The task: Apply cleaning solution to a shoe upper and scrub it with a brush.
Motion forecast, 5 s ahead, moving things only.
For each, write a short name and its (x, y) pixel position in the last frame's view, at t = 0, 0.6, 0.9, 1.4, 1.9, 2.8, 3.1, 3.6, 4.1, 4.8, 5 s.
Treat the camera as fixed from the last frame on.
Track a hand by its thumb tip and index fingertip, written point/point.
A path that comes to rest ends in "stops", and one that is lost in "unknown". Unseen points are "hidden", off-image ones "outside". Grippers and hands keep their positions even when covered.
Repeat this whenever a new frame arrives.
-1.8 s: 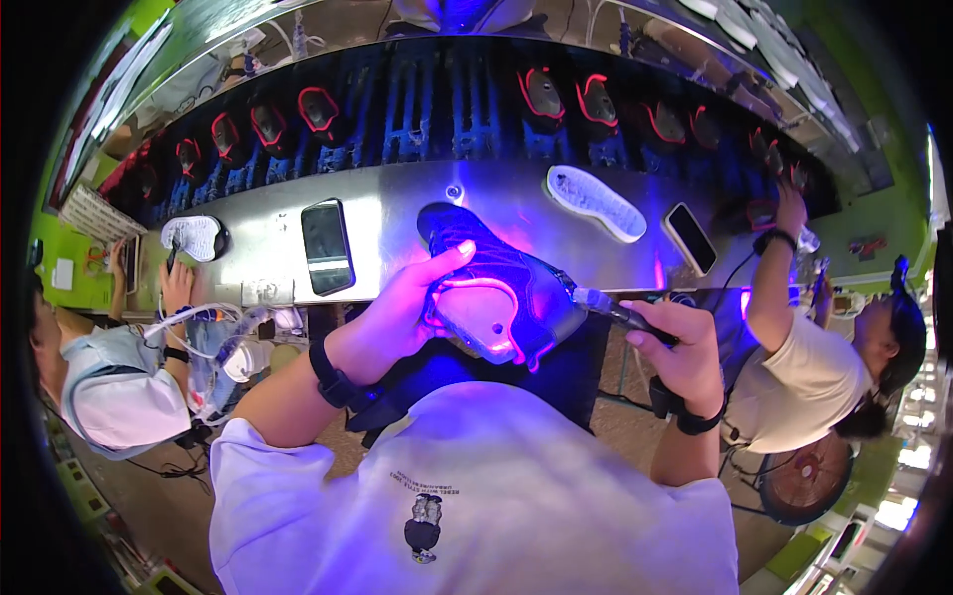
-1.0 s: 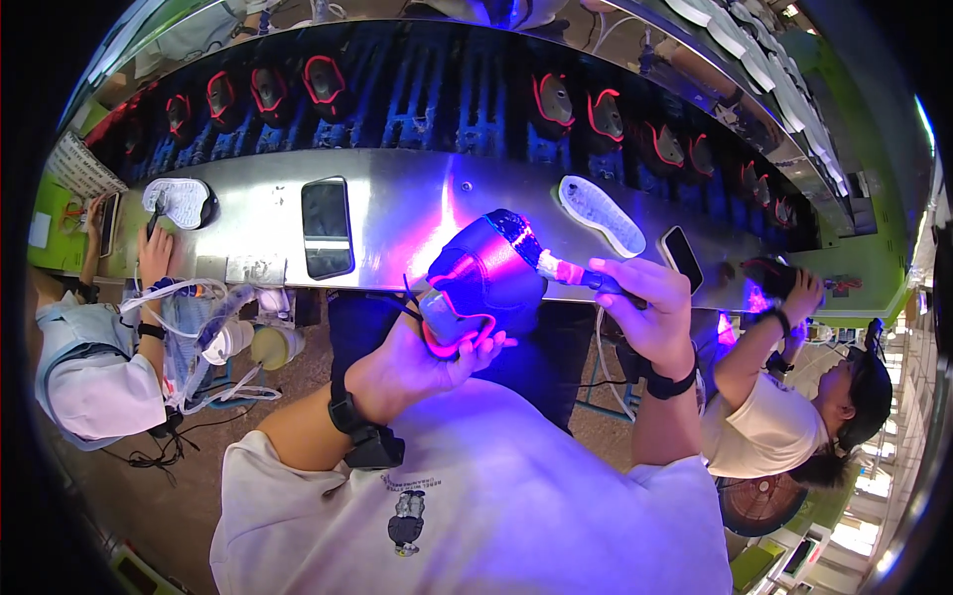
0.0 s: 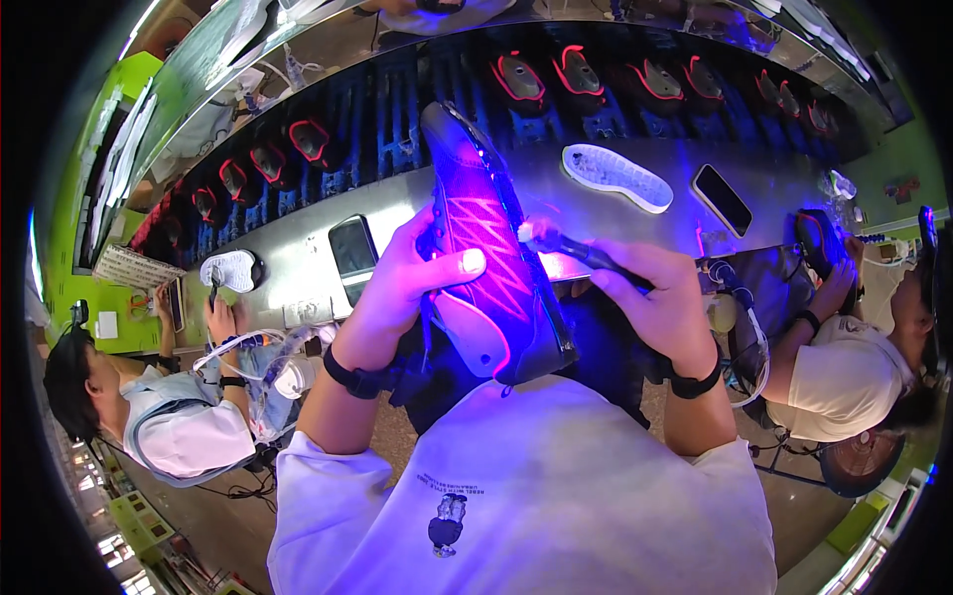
black-handled brush: (581, 253) (612, 316) (607, 233) (678, 219) (627, 207) (627, 215) (618, 207) (640, 206) (702, 272) (584, 235) (584, 248)
black shoe upper with red trim: (491, 253) (515, 263) (556, 224) (379, 123) (356, 122) stops
black shoe upper with red trim: (518, 79) (518, 79) (518, 79) (518, 79) (521, 84) (445, 97) (420, 104) stops
black shoe upper with red trim: (579, 74) (579, 74) (579, 74) (579, 74) (579, 74) (579, 74) (551, 72) (564, 228) (530, 252) (522, 296) (522, 297)
left hand: (478, 258)/(480, 202) (498, 263)/(499, 212) (512, 227)/(526, 191) (390, 98)/(380, 108) (506, 54)/(483, 44) (517, 65)/(506, 50) (546, 77)/(540, 82) (481, 275)/(491, 227) (566, 277)/(583, 236) (542, 347)/(537, 309) (538, 350)/(539, 316)
right hand: (602, 280)/(597, 243) (625, 325)/(616, 295) (613, 249)/(611, 225) (676, 256)/(674, 228) (629, 237)/(629, 211) (626, 242)/(632, 217) (619, 237)/(625, 211) (634, 231)/(638, 209) (698, 293)/(695, 275) (594, 252)/(591, 237) (593, 262)/(590, 249)

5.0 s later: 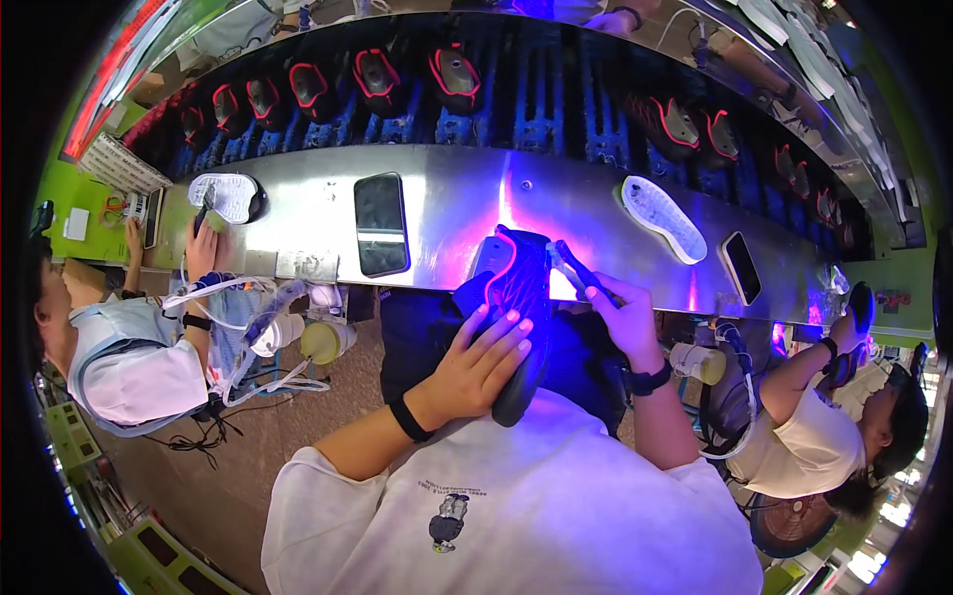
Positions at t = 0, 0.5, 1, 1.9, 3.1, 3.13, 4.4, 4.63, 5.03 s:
black-handled brush: (582, 274) (586, 303) (596, 353) (648, 378) (678, 239) (678, 243) (676, 340) (679, 356) (682, 336)
black shoe upper with red trim: (514, 315) (520, 317) (535, 320) (616, 312) (601, 249) (604, 253) (643, 301) (607, 296) (580, 304)
left hand: (511, 373)/(523, 338) (515, 375)/(529, 345) (529, 378)/(552, 341) (618, 338)/(635, 275) (570, 319)/(576, 204) (573, 327)/(580, 211) (640, 298)/(622, 263) (610, 280)/(590, 253) (557, 256)/(569, 287)
right hand: (588, 290)/(587, 275) (589, 323)/(592, 303) (601, 370)/(596, 350) (645, 404)/(639, 381) (684, 271)/(680, 244) (682, 272)/(678, 244) (687, 357)/(678, 337) (689, 376)/(684, 355) (688, 362)/(689, 336)

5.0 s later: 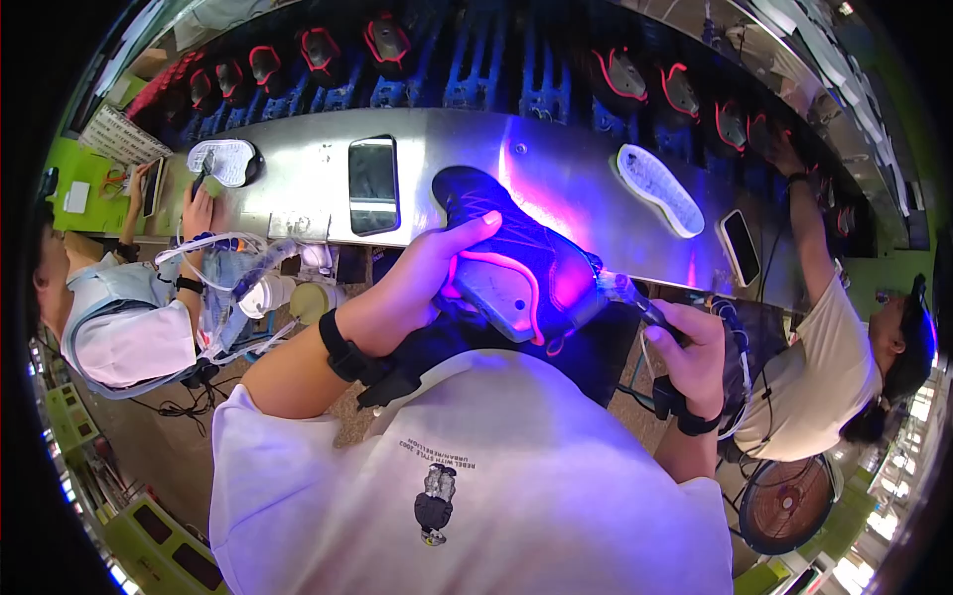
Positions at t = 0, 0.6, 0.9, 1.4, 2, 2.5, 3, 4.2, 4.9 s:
black-handled brush: (640, 303) (689, 274) (679, 268) (636, 246) (675, 253) (683, 236) (678, 229) (680, 226) (686, 234)
black shoe upper with red trim: (514, 260) (568, 252) (569, 250) (538, 278) (498, 111) (438, 43) (429, 39) stops
black shoe upper with red trim: (622, 76) (622, 76) (622, 76) (622, 76) (622, 76) (622, 76) (622, 74) (571, 46) (515, 53)
left hand: (493, 211)/(511, 244) (529, 227)/(575, 274) (528, 241)/(589, 299) (514, 227)/(548, 232) (501, 89)/(493, 83) (475, 14)/outside (576, 39)/(563, 39) (537, 27)/(532, 37) (511, 21)/(496, 9)
right hand: (646, 333)/(648, 304) (698, 299)/(706, 267) (686, 291)/(693, 259) (635, 270)/(636, 244) (672, 291)/(673, 263) (674, 267)/(677, 245) (664, 254)/(668, 235) (671, 254)/(677, 233) (676, 256)/(682, 236)

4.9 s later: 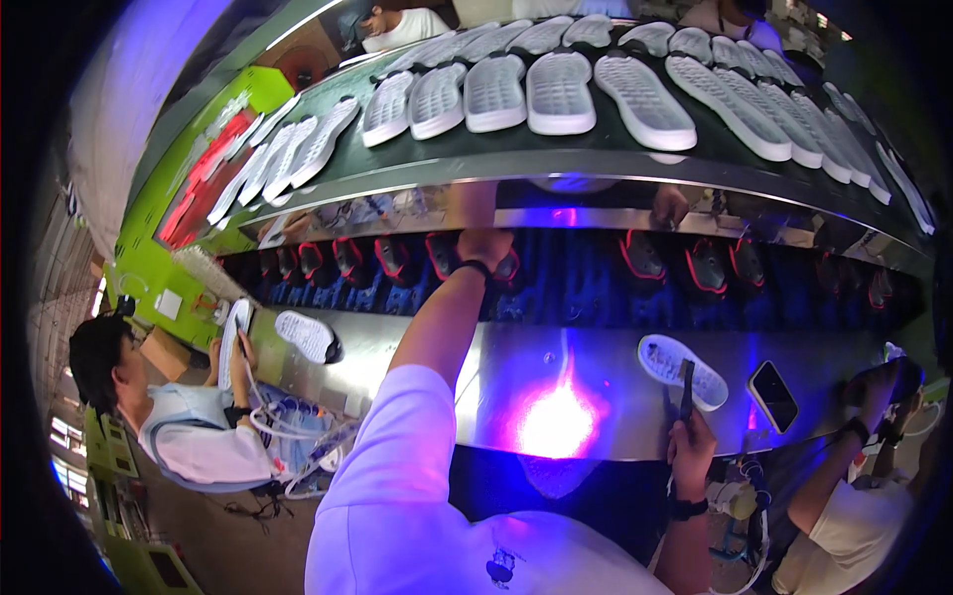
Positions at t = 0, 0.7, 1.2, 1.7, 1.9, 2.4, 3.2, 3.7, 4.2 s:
black-handled brush: (686, 396) (687, 391) (693, 390) (713, 450) (668, 440) (611, 417) (620, 483) (638, 491) (664, 507)
black shoe upper with red trim: (500, 260) (481, 263) stops
black shoe upper with red trim: (642, 257) (613, 257) (589, 427) (562, 436) (527, 467) (536, 472) (542, 474) (576, 479) (613, 472)
left hand: (502, 219)/(489, 208) (620, 268)/(613, 269) (578, 442)/(599, 388) (587, 447)/(611, 407) (570, 480)/(553, 429) (545, 510)/(555, 488) (551, 511)/(563, 488) (591, 512)/(599, 469) (628, 478)/(630, 431)
right hand: (677, 421)/(683, 399) (677, 419)/(681, 401) (687, 421)/(694, 399) (699, 472)/(710, 450) (666, 456)/(669, 438) (617, 433)/(620, 418) (622, 498)/(620, 484) (644, 509)/(641, 489) (659, 529)/(660, 508)

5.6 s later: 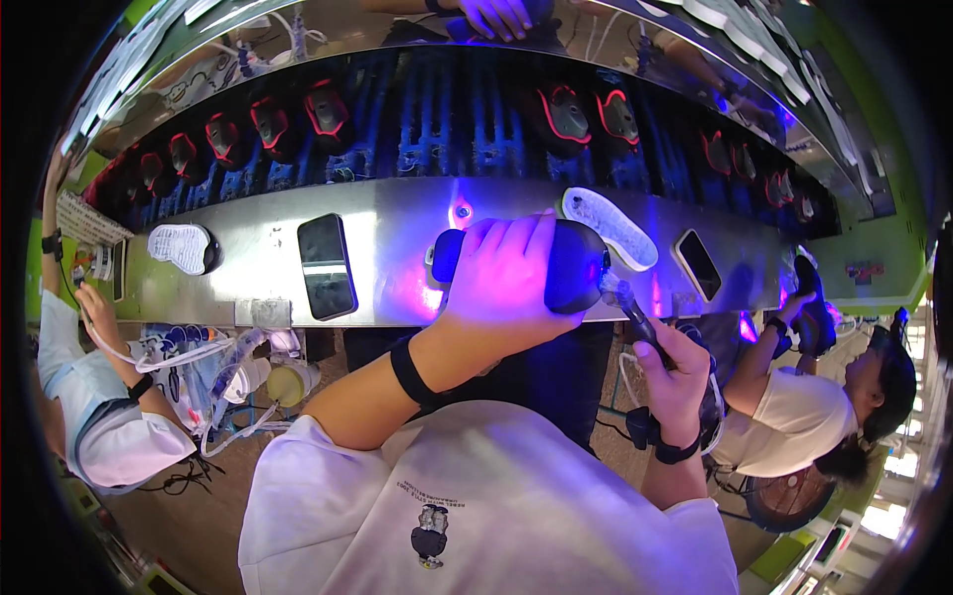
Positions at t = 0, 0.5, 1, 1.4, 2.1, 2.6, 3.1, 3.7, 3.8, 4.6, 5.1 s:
black-handled brush: (634, 314) (593, 269) (623, 269) (614, 296) (615, 301) (613, 344) (664, 364) (678, 321) (668, 315) (650, 305) (655, 306)
black shoe upper with red trim: (529, 263) (514, 253) (541, 309) (561, 329) (566, 336) (545, 329) (554, 333) (563, 334) (549, 331) (554, 326) (545, 325)
left hand: (572, 304)/(551, 212) (494, 316)/(492, 214) (541, 388)/(533, 276) (564, 349)/(552, 290) (567, 327)/(549, 284) (542, 308)/(524, 273) (527, 287)/(541, 297) (510, 301)/(548, 316) (496, 310)/(542, 329) (514, 338)/(545, 327) (509, 319)/(578, 352)
right hand: (633, 346)/(642, 320) (603, 292)/(599, 273) (632, 303)/(629, 271) (622, 324)/(615, 303) (624, 331)/(619, 310) (634, 371)/(625, 348) (668, 385)/(671, 360) (692, 343)/(695, 315) (686, 338)/(687, 306) (656, 327)/(658, 300) (680, 330)/(687, 297)

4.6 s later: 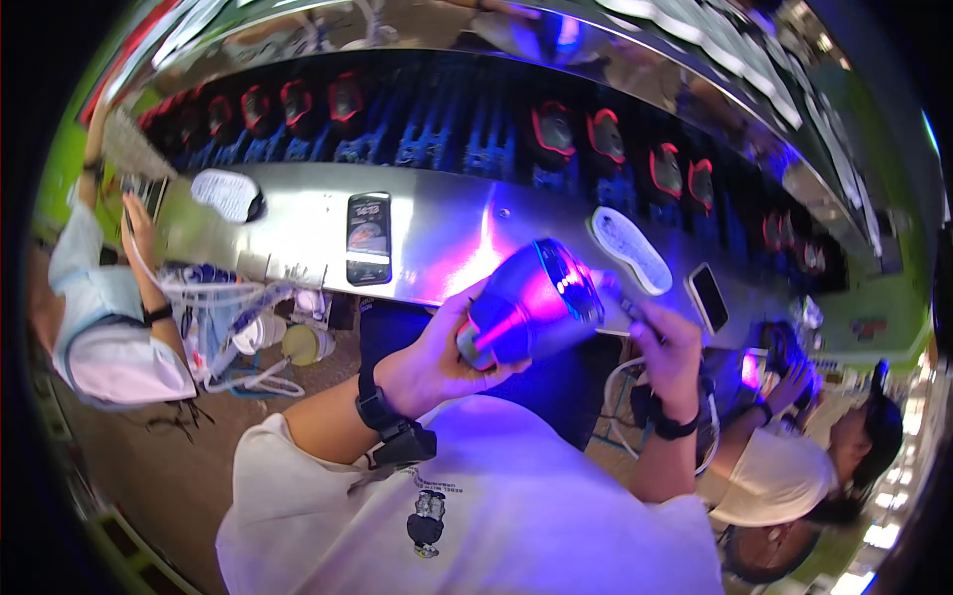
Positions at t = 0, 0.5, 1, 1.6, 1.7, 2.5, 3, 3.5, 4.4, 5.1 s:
black-handled brush: (628, 308) (626, 303) (635, 338) (644, 309) (660, 309) (644, 310) (662, 313) (650, 319) (596, 308) (577, 316)
black shoe upper with red trim: (532, 306) (531, 311) (547, 341) (445, 136) (423, 123) (397, 96) stops
black shoe upper with red trim: (552, 128) (552, 128) (552, 128) (552, 128) (552, 128) (518, 126) hidden hidden (473, 108) (473, 108)
black shoe upper with red trim: (605, 135) (605, 135) (605, 135) (605, 135) (605, 135) (605, 135) (605, 135) (553, 152) (523, 325) (521, 328)
left hand: (495, 311)/(528, 312) (497, 302)/(556, 341) (520, 291)/(559, 314) (461, 118)/(443, 117) (440, 101)/(421, 96) (518, 97)/(508, 88) (569, 100)/(563, 78) (527, 119)/(527, 122) (537, 372)/(533, 315) (518, 381)/(532, 346)
right hand: (631, 330)/(636, 304) (649, 329)/(657, 298) (628, 347)/(630, 322) (640, 341)/(642, 320) (655, 344)/(658, 324) (636, 335)/(641, 320) (655, 337)/(660, 326) (643, 342)/(651, 325) (605, 326)/(607, 305) (581, 333)/(583, 317)

